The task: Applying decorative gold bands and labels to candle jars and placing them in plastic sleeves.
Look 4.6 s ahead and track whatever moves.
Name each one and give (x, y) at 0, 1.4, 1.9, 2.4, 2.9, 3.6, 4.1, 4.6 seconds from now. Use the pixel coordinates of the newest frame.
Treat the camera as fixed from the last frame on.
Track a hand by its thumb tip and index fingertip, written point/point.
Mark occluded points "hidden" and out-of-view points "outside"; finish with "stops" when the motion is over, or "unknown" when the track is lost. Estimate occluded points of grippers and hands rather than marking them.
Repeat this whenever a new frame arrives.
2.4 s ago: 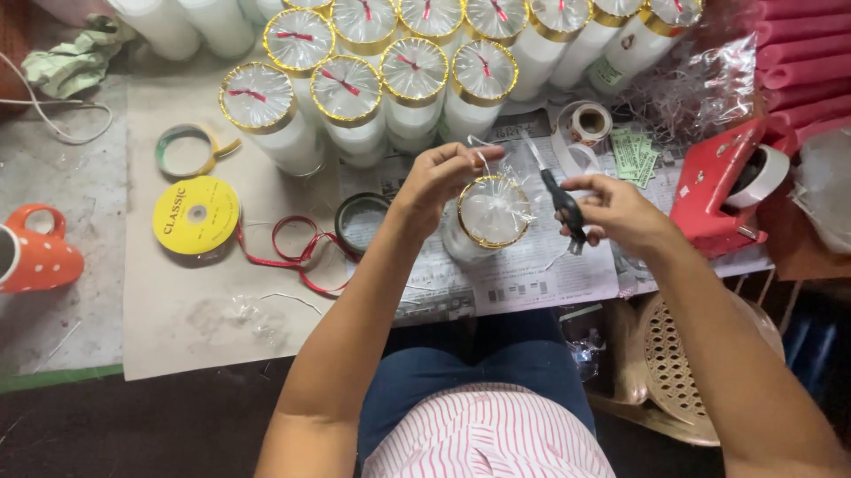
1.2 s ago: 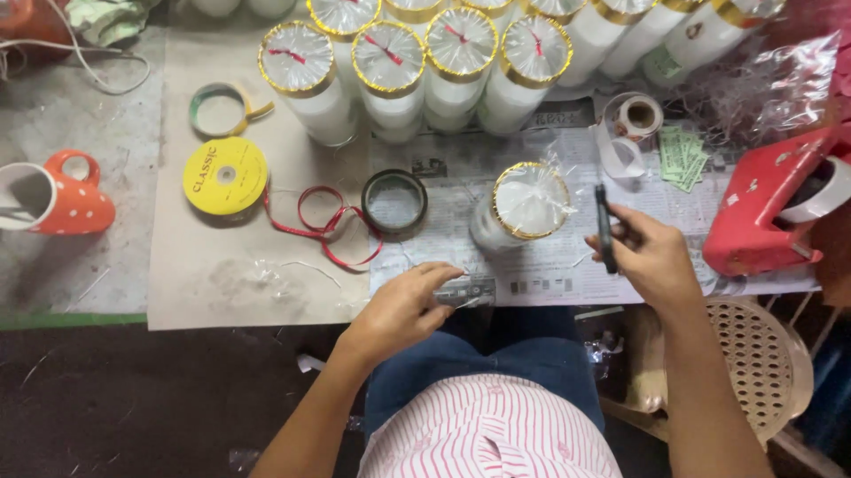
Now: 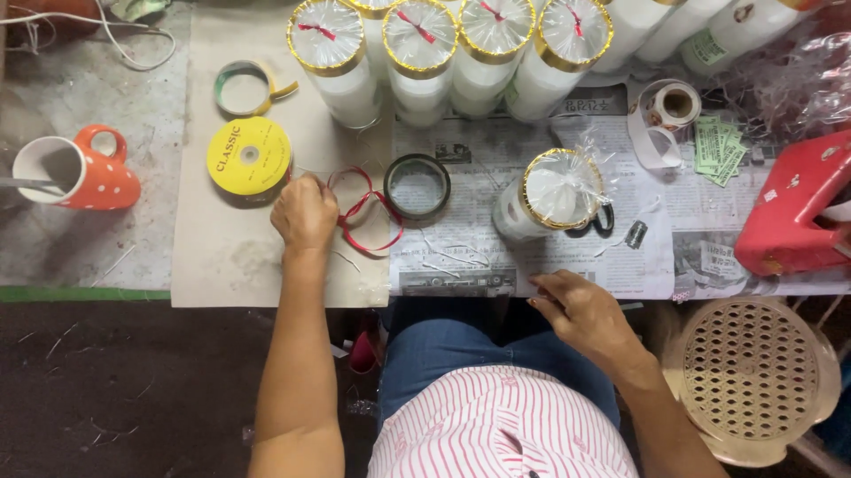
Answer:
thin red ribbon: (352, 212) (388, 195) (387, 183) (377, 180) (378, 188) (382, 185) (387, 189) (387, 191)
left hand: (324, 190)/(322, 196) (550, 204)/(544, 206) (550, 194)/(569, 190) (549, 155)/(551, 149) (583, 135)/(575, 126) (553, 145)/(559, 142) (551, 152)/(558, 136) (564, 170)/(569, 169)
right hand: (530, 297)/(535, 281) (586, 222)/(582, 224) (588, 162)/(587, 161) (561, 163)/(561, 155) (573, 169)/(560, 165) (569, 158)/(558, 166) (574, 157)/(561, 160) (578, 163)/(568, 157)

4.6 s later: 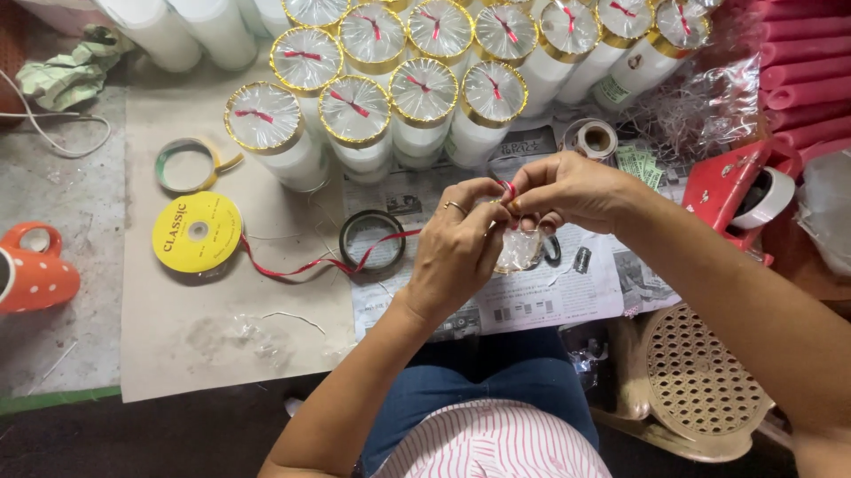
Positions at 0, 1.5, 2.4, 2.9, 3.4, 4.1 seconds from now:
black-handled scissors: (552, 250) hidden (531, 243) (581, 262) (507, 273) (631, 275)
wrapped candle jar with gold band: (513, 250) (513, 250) (513, 247) (494, 231) stops
thin red ribbon: (338, 264) (337, 268) (329, 288) (334, 281) stops
left hand: (501, 222)/(505, 222) (499, 226)/(497, 240) (514, 282)/(533, 205) (480, 223)/(477, 200) (471, 217)/(466, 219) (530, 238)/(522, 193)
right hand: (516, 209)/(507, 204) (513, 191)/(510, 187) (524, 248)/(532, 232) (566, 310)/(558, 264) (531, 304)/(493, 291) (637, 326)/(606, 266)

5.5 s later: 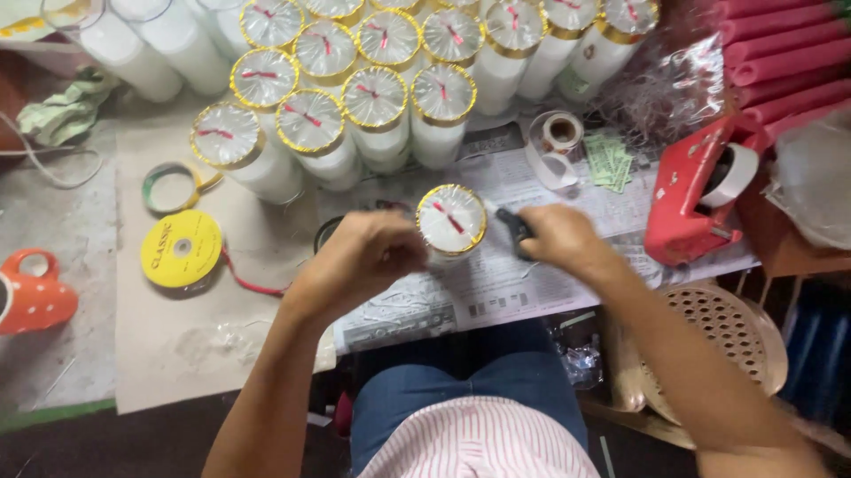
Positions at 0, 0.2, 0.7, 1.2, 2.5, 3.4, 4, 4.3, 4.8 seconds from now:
black-handled scissors: (512, 226) (495, 236) stops
wrapped candle jar with gold band: (449, 223) (449, 223) (454, 220) (517, 106) (504, 102) stops
open glass jar with white candle: (126, 56) (126, 56) (126, 56) (126, 56) (107, 29) (222, 218) (451, 236) (458, 238) (458, 238)
thin red ribbon: (273, 291) (308, 287) stops
razor blade: (557, 249) (557, 249) (557, 249) (557, 249) (557, 249) (557, 249) (557, 249) (560, 247) (603, 242)
left hand: (424, 260)/(423, 263) (389, 299)/(401, 250) (447, 273)/(421, 209) (424, 337)/(421, 299) (133, 45)/outside (268, 266)/(145, 202) (475, 272)/(413, 213) (410, 301)/(384, 254) (355, 298)/(328, 262)
right hand: (523, 247)/(522, 226) (500, 258)/(501, 234) (430, 246)/(466, 161) (494, 125)/(540, 45) (578, 237)/(587, 208) (488, 254)/(492, 227) (579, 263)/(579, 259) (556, 257)/(572, 254) (600, 249)/(612, 238)

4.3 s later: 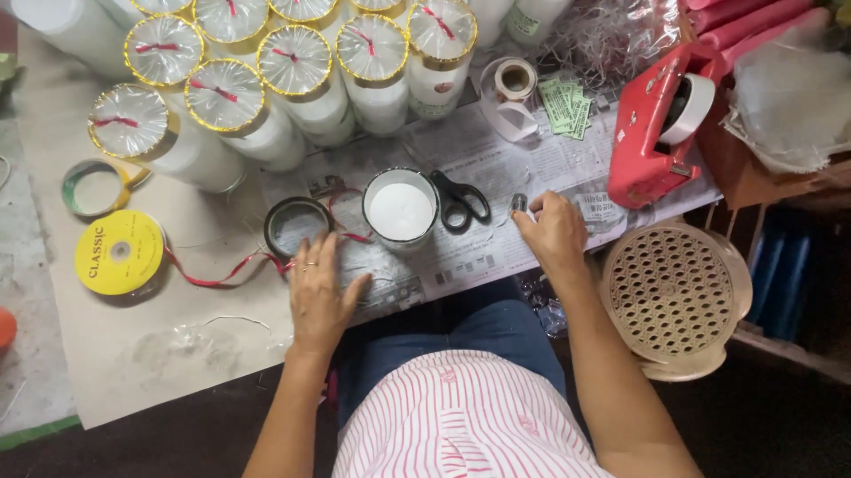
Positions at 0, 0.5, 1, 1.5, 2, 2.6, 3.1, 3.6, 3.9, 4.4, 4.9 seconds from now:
open glass jar with white candle: (402, 208) (402, 208) (402, 208) (400, 209) (403, 205) (412, 225) (413, 222) (419, 217) (415, 219) (414, 217) (424, 208)
razor blade: (519, 204) (561, 195) (527, 178) (450, 178) (523, 222) (423, 193) (406, 175) (412, 265) (431, 249) (432, 287) (507, 233)
left hand: (369, 279)/(335, 234) (313, 282)/(277, 249) (336, 288)/(300, 252) (379, 256)/(366, 170) (408, 257)/(407, 170) (384, 183)/(426, 185) (372, 179)/(424, 187) (380, 175)/(427, 193) (378, 176)/(425, 192) (381, 178)/(424, 186) (452, 242)/(390, 170)
right hand: (517, 216)/(532, 210) (559, 203)/(570, 189) (522, 177)/(532, 167) (445, 188)/(451, 178) (527, 235)/(525, 225) (437, 197)/(431, 186) (419, 170)/(413, 174) (424, 261)/(426, 268) (436, 244)/(431, 247) (442, 286)/(435, 288) (519, 236)/(520, 227)

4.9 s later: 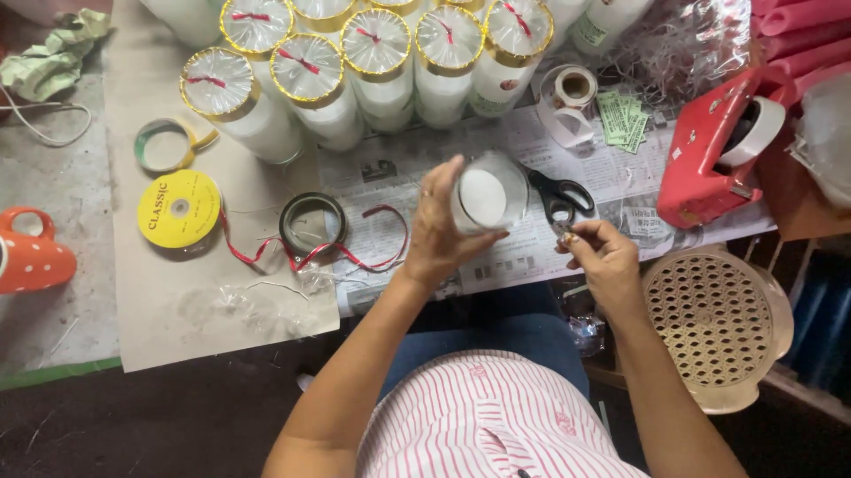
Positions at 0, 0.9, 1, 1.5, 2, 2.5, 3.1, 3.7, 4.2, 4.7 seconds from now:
open glass jar with white candle: (487, 195) (466, 200) (466, 200) (466, 200) (466, 200) (466, 200) (466, 200) (466, 200) (474, 194) (477, 205)
razor blade: (561, 232) (528, 227) stops
green paper label: hidden hidden hidden (631, 123) (631, 123) (623, 115) (648, 107) (645, 155) (503, 243) (486, 236)
left hand: (506, 234)/(458, 155) (453, 257)/(415, 179) (451, 267)/(417, 181) (438, 290)/(417, 241) (430, 290)/(415, 247) (422, 294)/(409, 255) (433, 289)/(424, 254) (493, 243)/(433, 182) (464, 197)/(491, 197) (459, 229)/(475, 187)
right hand: (570, 238)/(572, 229) (536, 227)/(533, 209) (557, 205)/(554, 192) (615, 138)/(633, 136) (639, 131)/(636, 132) (614, 129)/(633, 112) (658, 127)/(656, 125) (629, 193)/(623, 178) (535, 231)/(525, 210) (511, 226)/(509, 205)

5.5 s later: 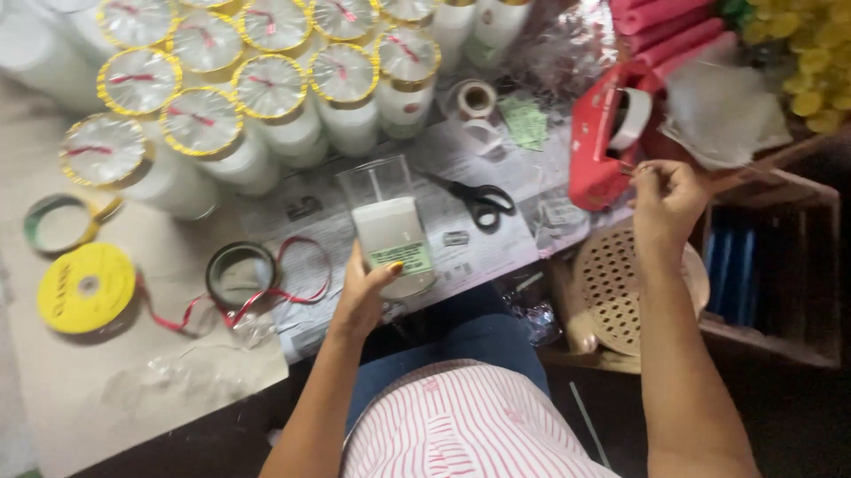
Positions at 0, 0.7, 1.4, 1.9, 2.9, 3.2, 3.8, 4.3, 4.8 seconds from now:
green paper label: (400, 259) (401, 259) (412, 261) (407, 263) (410, 260) (417, 253) (435, 230) stops
piece of clear tape: hidden (634, 179) (456, 247) (425, 257) hidden hidden hidden hidden hidden
piece of clear tape: hidden hidden hidden hidden (628, 163) (637, 167) (489, 267) (439, 246) (435, 251)
left hand: (398, 266)/(387, 228) (402, 264)/(389, 227) (415, 266)/(391, 229) (414, 268)/(388, 226) (393, 266)/(379, 220) (405, 266)/(383, 221) (440, 256)/(396, 212) (430, 265)/(383, 215) (426, 264)/(386, 219)
right hand: (648, 175)/(640, 169) (630, 186)/(632, 188) (468, 244)/(467, 257) (424, 257)/(448, 250) (634, 167)/(635, 166) (648, 165)/(649, 165) (517, 239)/(511, 245) (439, 247)/(443, 262) (429, 250)/(441, 265)

